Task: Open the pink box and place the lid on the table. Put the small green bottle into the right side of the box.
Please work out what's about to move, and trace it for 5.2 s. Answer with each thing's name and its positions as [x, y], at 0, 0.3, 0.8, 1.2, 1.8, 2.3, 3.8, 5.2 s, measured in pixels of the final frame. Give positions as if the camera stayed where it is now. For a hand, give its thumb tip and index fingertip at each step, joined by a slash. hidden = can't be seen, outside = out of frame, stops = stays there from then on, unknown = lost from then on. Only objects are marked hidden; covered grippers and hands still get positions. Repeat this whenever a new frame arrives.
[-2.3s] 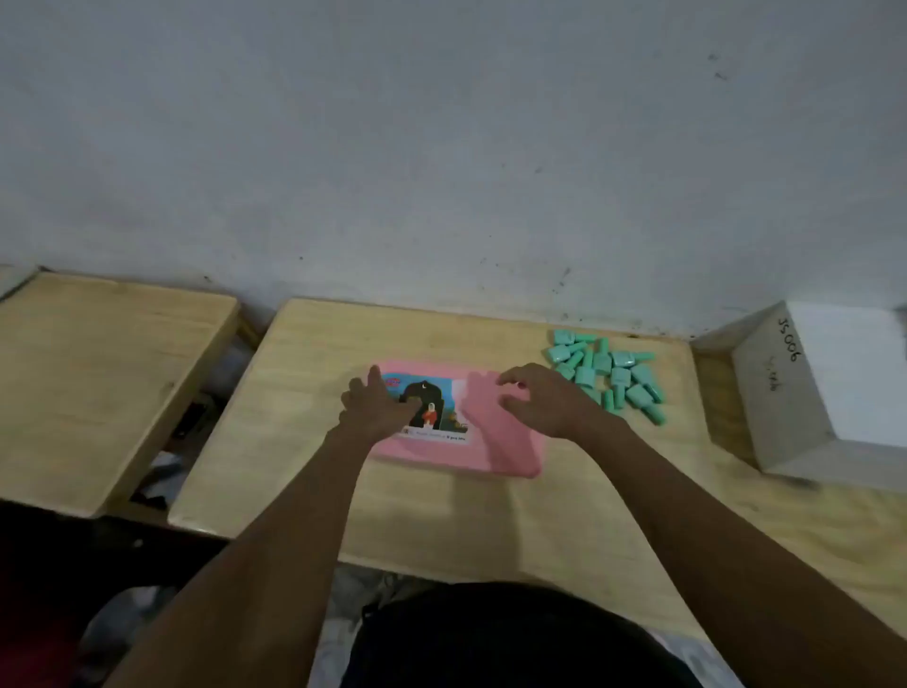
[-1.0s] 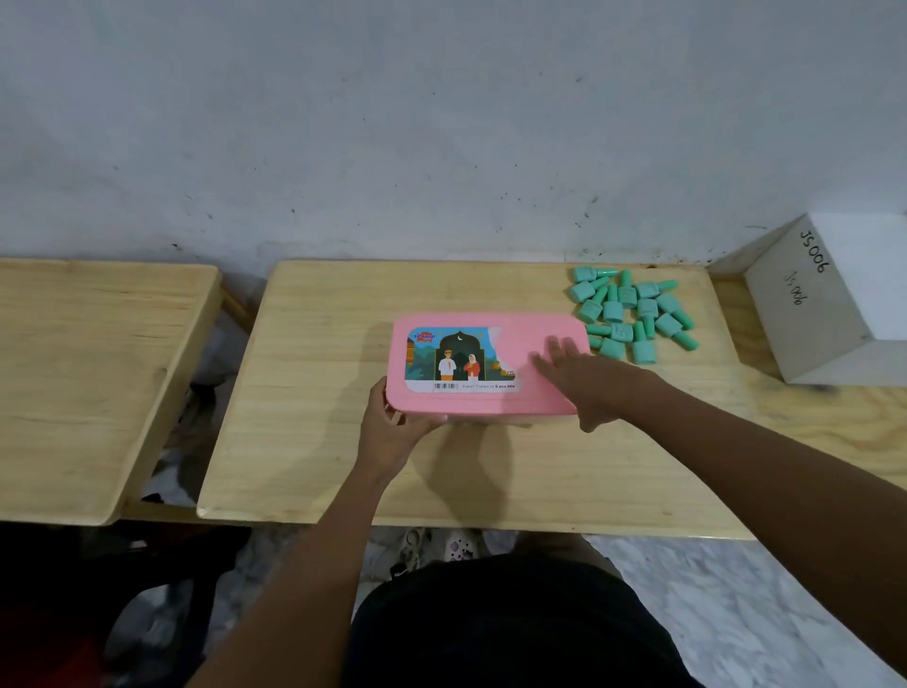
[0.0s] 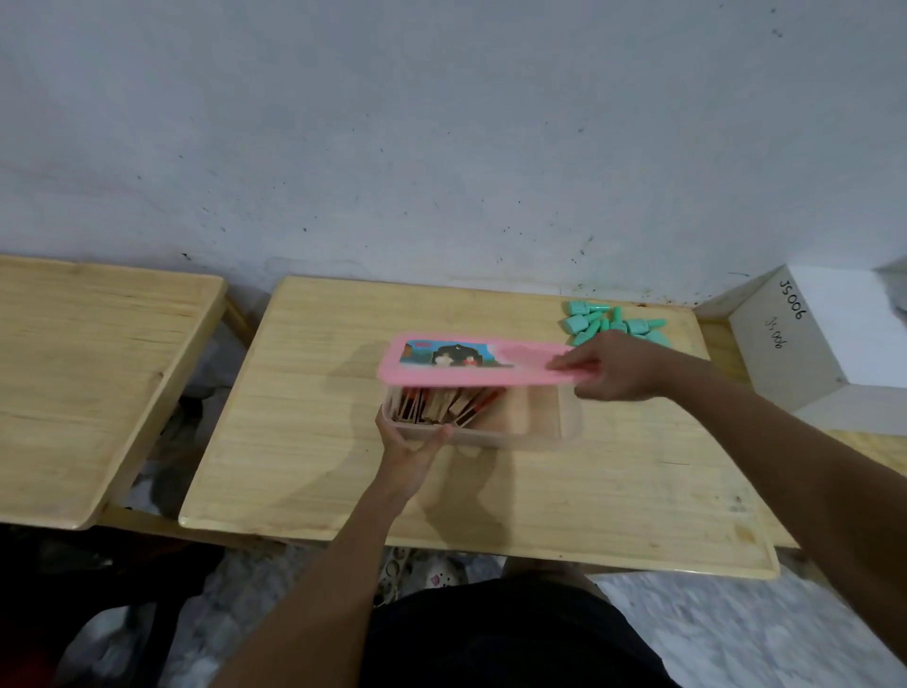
pink lid with picture sticker: [485, 362] [484, 333] [459, 310] [409, 310] [329, 423] [333, 424] [320, 418] [320, 418]
clear plastic box holding slim packets: [483, 410] [485, 394] stops
small green bottle: [599, 379] [599, 379] [599, 379] [599, 379] [599, 379] [599, 379] [599, 379] [609, 349]
small green bottle: [633, 380] [633, 380] [633, 380] [633, 380] [633, 380] [633, 380] [633, 380] [660, 362]
left hand: [455, 425]/[398, 393] [447, 421]/[398, 396] [381, 338]/[392, 359] [366, 335]/[374, 312] [273, 416]/[274, 417] [387, 448]/[336, 408] [570, 346]/[565, 336] [609, 339]/[593, 343]
right hand: [576, 387]/[544, 363] [564, 336]/[544, 325] [495, 331]/[484, 313] [416, 395]/[410, 340] [435, 431]/[416, 413] [453, 427]/[430, 419] [667, 416]/[658, 412] [652, 352]/[638, 353]

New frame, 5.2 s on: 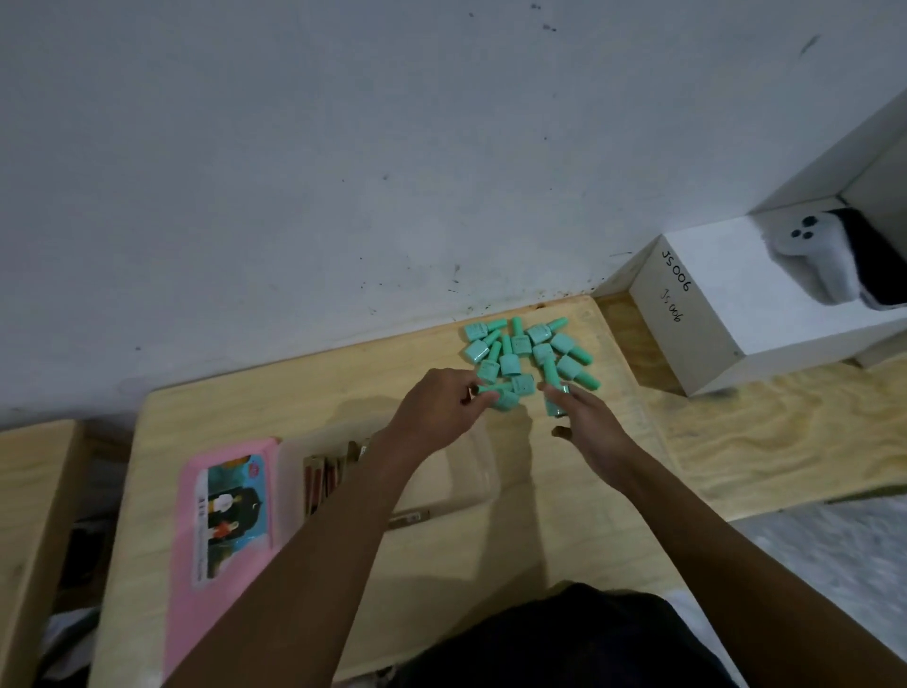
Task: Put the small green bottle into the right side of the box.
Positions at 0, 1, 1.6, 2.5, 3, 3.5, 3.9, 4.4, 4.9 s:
small green bottle: [499, 397] [423, 420] [428, 427] [435, 415] stops
small green bottle: [556, 393] [458, 418] [455, 421] [458, 420] stops
small green bottle: [519, 384] [519, 384] [519, 384] [519, 384] [519, 384] [519, 384] [518, 386] [509, 369] [441, 393]
small green bottle: [574, 372] [574, 372] [574, 372] [574, 372] [574, 372] [573, 370] [577, 368] [561, 376] [488, 402]
left hand: [495, 389]/[483, 392] [428, 412]/[418, 409] [433, 422]/[430, 418] [440, 413]/[433, 412] [448, 406]/[429, 402] [508, 385]/[499, 369] [493, 385]/[494, 379] [493, 363]/[491, 351] [423, 384]/[429, 381]
right hand: [545, 383]/[534, 384] [472, 434]/[468, 419] [464, 410]/[467, 403] [462, 409]/[462, 399] [544, 399]/[544, 393] [583, 386]/[589, 369] [585, 379]/[589, 377] [585, 368]/[579, 371] [504, 385]/[505, 395]

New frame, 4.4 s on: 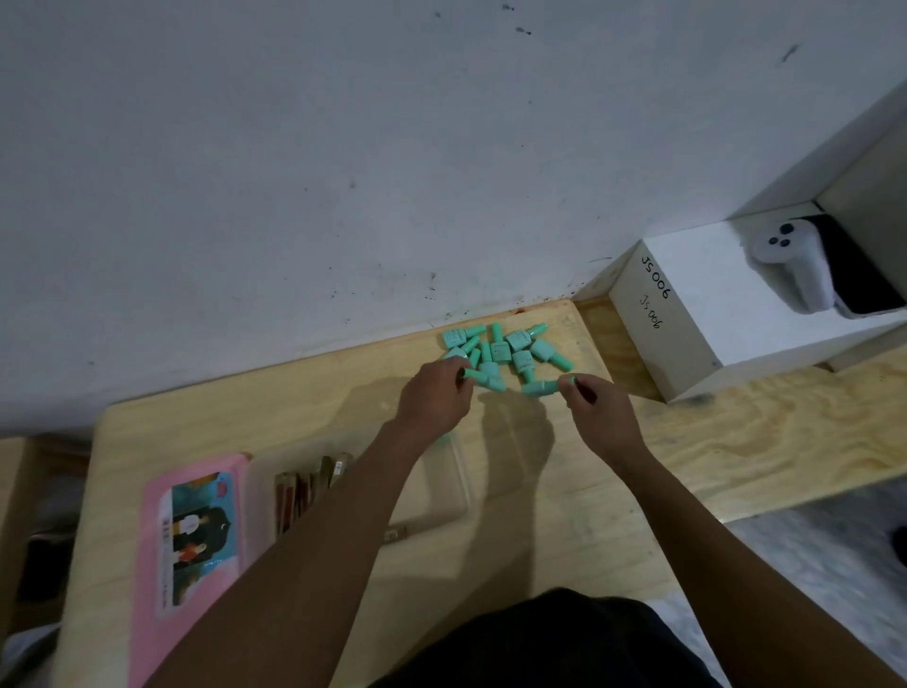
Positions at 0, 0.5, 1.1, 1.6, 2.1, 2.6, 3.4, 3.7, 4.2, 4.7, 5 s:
small green bottle: [488, 380] [415, 412] [406, 463] [417, 453] [420, 447] [417, 441] [415, 442] [414, 441] hidden hidden hidden
small green bottle: [540, 387] [464, 418] [430, 440] [437, 445] stops
left hand: [470, 375]/[469, 362] [397, 402]/[403, 398] [405, 472]/[412, 457] [424, 457]/[426, 441] [419, 447]/[422, 430] [419, 442]/[415, 432] [418, 444]/[412, 431] [420, 444]/[411, 432] [441, 387]/[437, 386] [474, 365]/[459, 369] [477, 364]/[463, 370]
right hand: [564, 379]/[558, 381] [482, 401]/[483, 410] [444, 449]/[453, 442] [439, 439]/[446, 424] [440, 443]/[447, 428] [438, 437]/[443, 425] [440, 438]/[442, 420] [446, 436]/[450, 418] [542, 397]/[546, 397] [525, 375]/[534, 386] [532, 376]/[538, 384]

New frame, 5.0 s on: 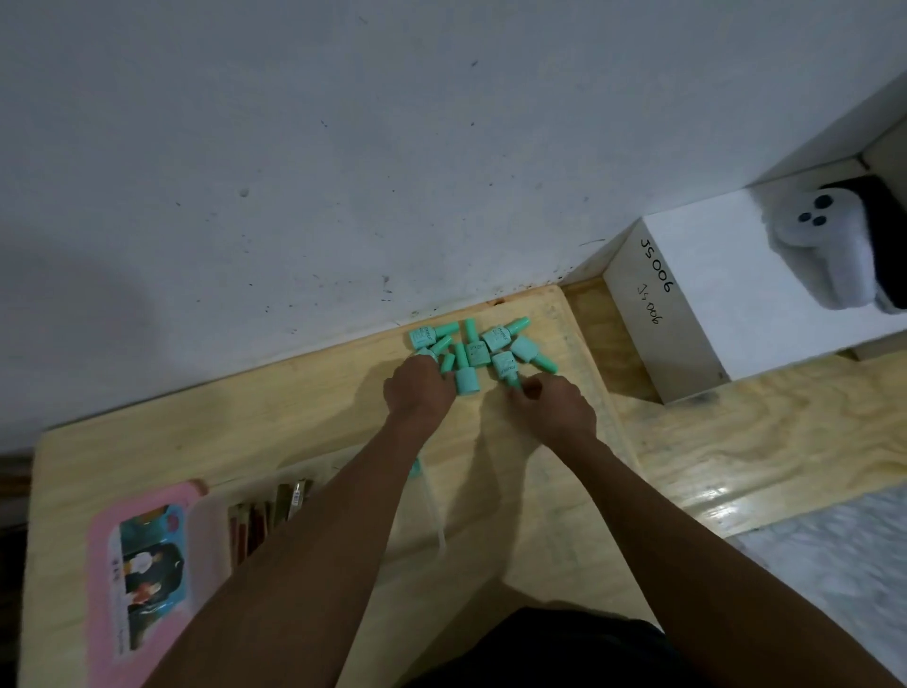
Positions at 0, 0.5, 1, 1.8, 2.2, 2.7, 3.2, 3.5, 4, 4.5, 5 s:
small green bottle: [445, 369] [446, 381] [364, 442] [357, 507] [373, 493] [381, 488] stops
small green bottle: [507, 369] [506, 376] [422, 455] [401, 494] [402, 488] [405, 485] stops
left hand: [450, 369]/[436, 374] [442, 367]/[434, 374] [362, 431]/[351, 439] [370, 506]/[355, 522] [384, 497]/[374, 499] [386, 494]/[377, 486] [382, 494]/[375, 484] [388, 493]/[376, 481] [389, 428]/[381, 427] [426, 341]/[413, 322] [435, 341]/[422, 326]
right hand: [511, 383]/[519, 388] [525, 369]/[527, 356] [435, 436]/[432, 410] [416, 498]/[412, 489] [418, 492]/[412, 476] [419, 494]/[418, 474] [418, 491]/[416, 470] [423, 490]/[423, 463] [533, 410]/[534, 402] [530, 371]/[543, 348] [536, 360]/[543, 354]

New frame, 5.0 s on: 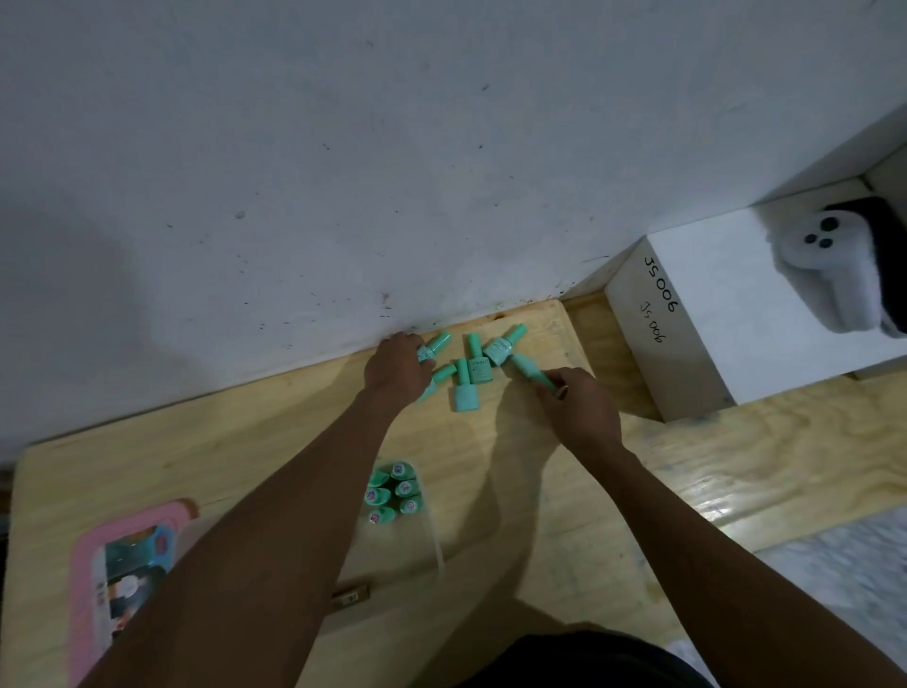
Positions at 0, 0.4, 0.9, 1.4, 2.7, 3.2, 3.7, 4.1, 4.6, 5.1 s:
small green bottle: [429, 349] [410, 353] [356, 462] [364, 543] [390, 520] [390, 517] [389, 519] [383, 531] stops
small green bottle: [531, 370] [492, 404] [422, 528] [404, 533] [409, 515] [409, 515] [410, 514] [410, 514] [408, 513] [414, 522]
left hand: [434, 356]/[421, 340] [417, 364]/[403, 354] [366, 475]/[355, 445] [377, 559]/[365, 537] [384, 540]/[383, 515] [382, 539]/[381, 515] [384, 541]/[380, 521] [396, 536]/[378, 519] [395, 532]/[380, 516] [371, 477]/[364, 479]
right hand: [538, 377]/[544, 371] [520, 390]/[522, 418] [427, 505]/[435, 501] [405, 540]/[418, 532] [414, 537]/[433, 526] [416, 534]/[426, 517] [413, 531]/[424, 512] [411, 529]/[421, 504] [406, 530]/[419, 504] [500, 441]/[499, 433]

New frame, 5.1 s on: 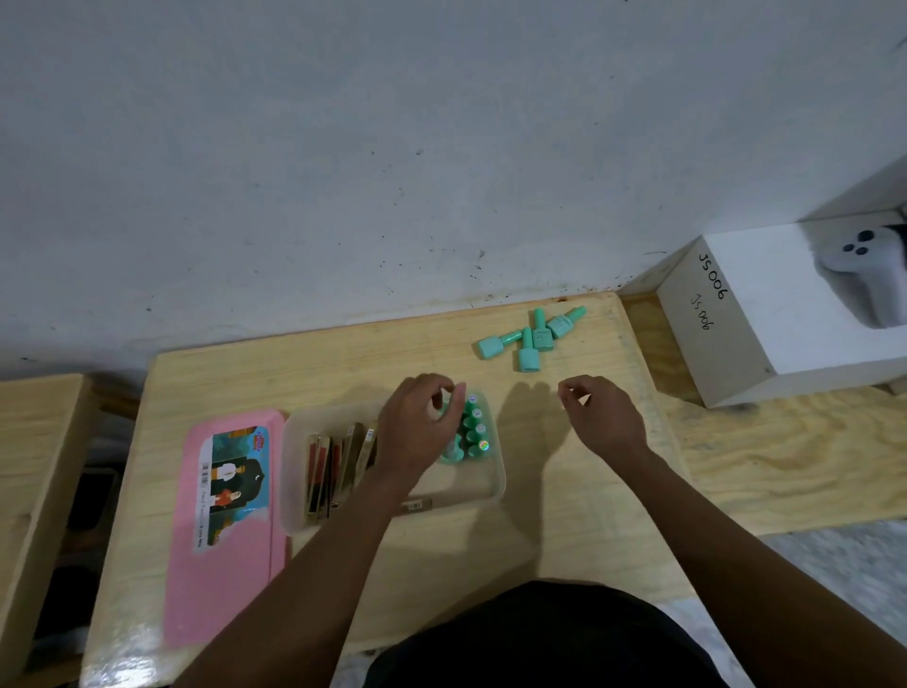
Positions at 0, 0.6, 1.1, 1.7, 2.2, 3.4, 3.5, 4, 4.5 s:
small green bottle: [496, 345] [499, 343] [486, 337] [456, 360] [418, 417] [429, 448] [431, 454] [439, 469] [448, 470]
small green bottle: [529, 355] [528, 347] [524, 348] [544, 360] [507, 422] [481, 476] stops
left hand: [460, 386]/[450, 393] [497, 351]/[495, 332] [492, 349]/[483, 330] [457, 356]/[469, 357] [415, 404]/[429, 414] [432, 448]/[428, 447] [434, 456]/[430, 453] [446, 481]/[446, 473] [449, 477]/[454, 473]
right hand: [562, 388]/[559, 385] [520, 350]/[531, 347] [531, 361]/[536, 357] [526, 371]/[523, 377] [506, 395]/[485, 416] [481, 470]/[477, 452] [479, 467]/[476, 449] stops

